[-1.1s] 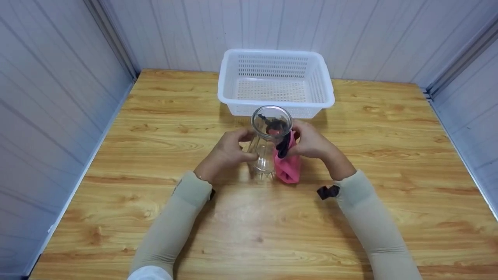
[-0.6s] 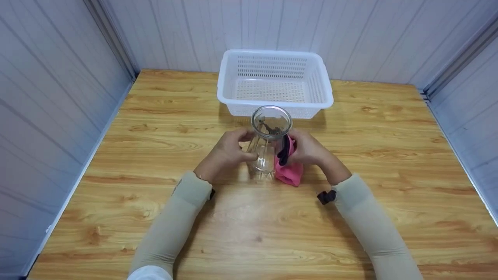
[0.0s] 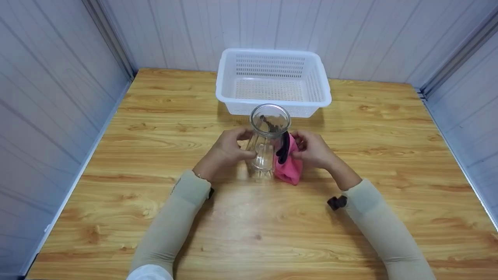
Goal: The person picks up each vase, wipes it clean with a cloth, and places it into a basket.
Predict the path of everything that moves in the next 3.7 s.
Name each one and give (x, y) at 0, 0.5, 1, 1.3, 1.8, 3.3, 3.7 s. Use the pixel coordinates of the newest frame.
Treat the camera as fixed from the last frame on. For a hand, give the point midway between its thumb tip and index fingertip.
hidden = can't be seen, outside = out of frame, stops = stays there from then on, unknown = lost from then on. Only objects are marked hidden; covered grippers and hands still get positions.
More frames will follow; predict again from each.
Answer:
clear glass vase: (266, 142) (267, 143) (266, 143) (267, 143) (267, 144) (262, 89) (265, 77)
pink cloth with black trim: (289, 159) (308, 153) stops
left hand: (255, 142) (255, 141) (260, 141) (263, 139) (263, 140) (257, 92) (260, 80)
right hand: (288, 145) (301, 144) (292, 139) (299, 112) (294, 102) stops

